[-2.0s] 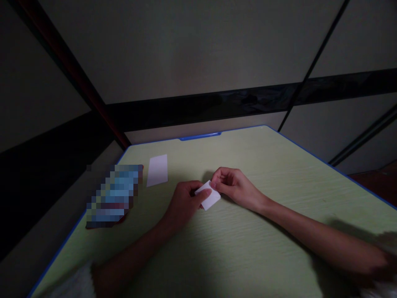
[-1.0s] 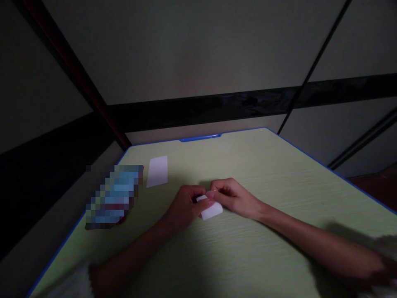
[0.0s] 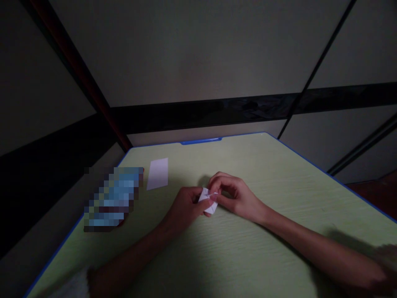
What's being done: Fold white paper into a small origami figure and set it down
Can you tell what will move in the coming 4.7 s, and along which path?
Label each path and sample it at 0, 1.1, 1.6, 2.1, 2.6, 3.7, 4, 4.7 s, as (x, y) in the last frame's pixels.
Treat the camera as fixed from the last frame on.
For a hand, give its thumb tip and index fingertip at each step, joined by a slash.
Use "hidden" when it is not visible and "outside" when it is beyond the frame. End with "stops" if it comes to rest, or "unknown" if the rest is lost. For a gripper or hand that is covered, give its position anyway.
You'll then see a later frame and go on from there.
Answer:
folded white origami paper: (208, 201) (208, 196) (208, 199) (203, 194) (202, 194) (204, 195) (207, 198) (211, 208)
left hand: (215, 200)/(214, 206) (213, 198)/(215, 202) (214, 199)/(216, 204) (210, 191)/(210, 197) (209, 192)/(210, 198) (211, 194)/(211, 201) (214, 197)/(214, 205) (218, 205)/(213, 211)
right hand: (210, 196)/(213, 198) (215, 195)/(215, 199) (216, 198)/(216, 204) (213, 193)/(217, 194) (213, 196)/(217, 197) (208, 190)/(214, 197) (213, 193)/(218, 199) (212, 197)/(224, 208)

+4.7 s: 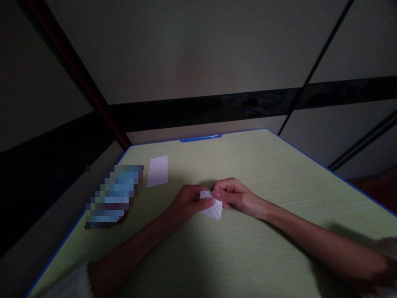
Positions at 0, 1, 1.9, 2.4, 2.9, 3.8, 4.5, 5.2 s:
folded white origami paper: (211, 204) (212, 191) (209, 188) (208, 188) (206, 196) (201, 190) stops
left hand: (219, 201)/(214, 207) (213, 194)/(211, 199) (215, 194)/(217, 196) (212, 190)/(213, 198) (214, 193)/(212, 199) (207, 184)/(208, 191) (210, 187)/(210, 193) (211, 188)/(211, 195)
right hand: (212, 193)/(225, 204) (212, 185)/(217, 180) (212, 187)/(220, 190) (213, 188)/(212, 189) (214, 196)/(214, 200) (211, 188)/(215, 187) (209, 184)/(214, 193) (209, 187)/(214, 193)

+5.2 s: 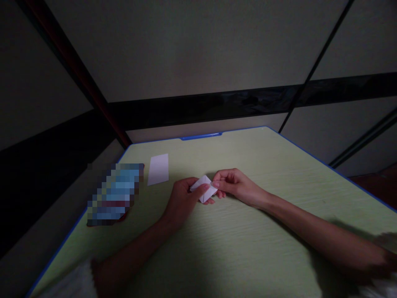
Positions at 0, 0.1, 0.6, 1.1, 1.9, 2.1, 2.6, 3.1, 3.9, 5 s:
left hand: (212, 185)/(212, 192) (212, 185)/(212, 191) (212, 188)/(211, 194) (215, 189)/(213, 194) (217, 188)/(216, 196) (213, 187)/(212, 194) (207, 179)/(203, 185) (207, 183)/(205, 190) (209, 186)/(209, 196) (212, 188)/(208, 197)
right hand: (210, 183)/(215, 190) (210, 184)/(215, 190) (213, 189)/(215, 194) (213, 188)/(219, 196) (212, 186)/(220, 195) (211, 182)/(218, 191) (210, 191)/(216, 175) (213, 191)/(211, 189) (211, 184)/(216, 187) (210, 183)/(215, 184)

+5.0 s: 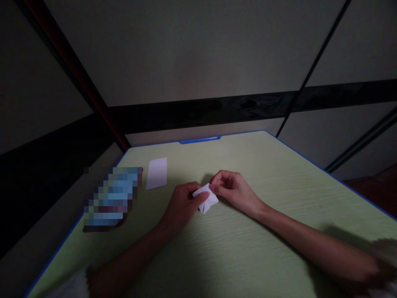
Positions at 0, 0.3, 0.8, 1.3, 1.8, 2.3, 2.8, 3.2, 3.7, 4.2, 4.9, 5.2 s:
folded white origami paper: (205, 198) (205, 198) (209, 206) (213, 211) (212, 206) (211, 207) (208, 196) (208, 194) (208, 194) (206, 190) (204, 194) (202, 191)
left hand: (210, 193)/(206, 202) (211, 193)/(205, 201) (214, 201)/(206, 207) (219, 205)/(218, 208) (211, 193)/(206, 205) (212, 192)/(200, 206) (203, 185)/(202, 197) (212, 192)/(210, 198) (214, 194)/(210, 198) (211, 191)/(214, 192) (212, 193)/(214, 197) (210, 188)/(211, 192)
right hand: (208, 188)/(213, 189) (207, 189)/(214, 196) (205, 196)/(219, 202) (209, 192)/(220, 205) (210, 189)/(221, 202) (209, 195)/(223, 205) (210, 190)/(215, 184) (211, 189)/(214, 181) (210, 188)/(215, 186) (211, 187)/(217, 189) (213, 193)/(213, 196) (209, 191)/(214, 188)

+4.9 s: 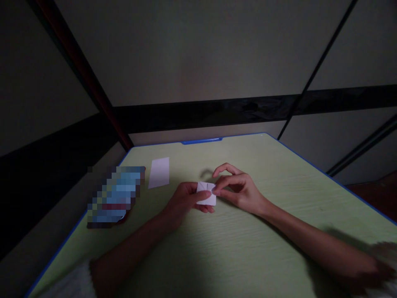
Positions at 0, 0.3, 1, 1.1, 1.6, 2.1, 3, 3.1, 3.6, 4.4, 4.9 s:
left hand: (214, 193)/(216, 197) (212, 188)/(213, 192) (210, 183)/(212, 187) (210, 184)/(213, 187) (214, 188)/(216, 193) (211, 189)/(211, 198) (213, 191)/(214, 199) (214, 192)/(214, 199) (212, 196)/(217, 200) (214, 193)/(215, 199) (215, 193)/(215, 199)
right hand: (215, 193)/(215, 196) (211, 191)/(216, 188) (211, 185)/(217, 191) (211, 187)/(218, 191) (210, 189)/(219, 193) (214, 184)/(219, 190) (213, 188)/(219, 197) (212, 190)/(219, 199) (213, 190)/(222, 198) (216, 193)/(221, 201) (213, 193)/(220, 197)

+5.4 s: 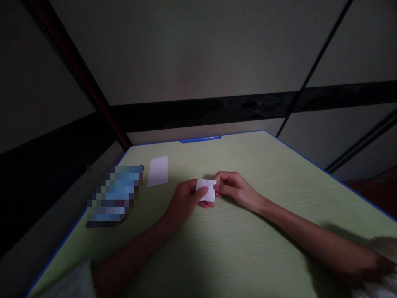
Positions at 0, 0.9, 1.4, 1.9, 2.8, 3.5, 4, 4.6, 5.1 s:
folded white origami paper: (206, 190) (208, 198) (207, 196) (207, 195) (207, 198) (208, 204) (206, 182) (209, 189) (209, 188)
left hand: (211, 188)/(214, 189) (212, 195)/(214, 203) (215, 193)/(216, 199) (213, 192)/(215, 201) (218, 193)/(216, 203) (218, 203)/(217, 209) (212, 187)/(211, 191) (213, 190)/(212, 192) (215, 191)/(213, 192)
right hand: (212, 188)/(216, 190) (214, 193)/(213, 194) (211, 190)/(213, 191) (211, 187)/(213, 191) (210, 190)/(219, 199) (215, 200)/(220, 207) (213, 181)/(217, 189) (212, 185)/(215, 179) (211, 185)/(218, 186)

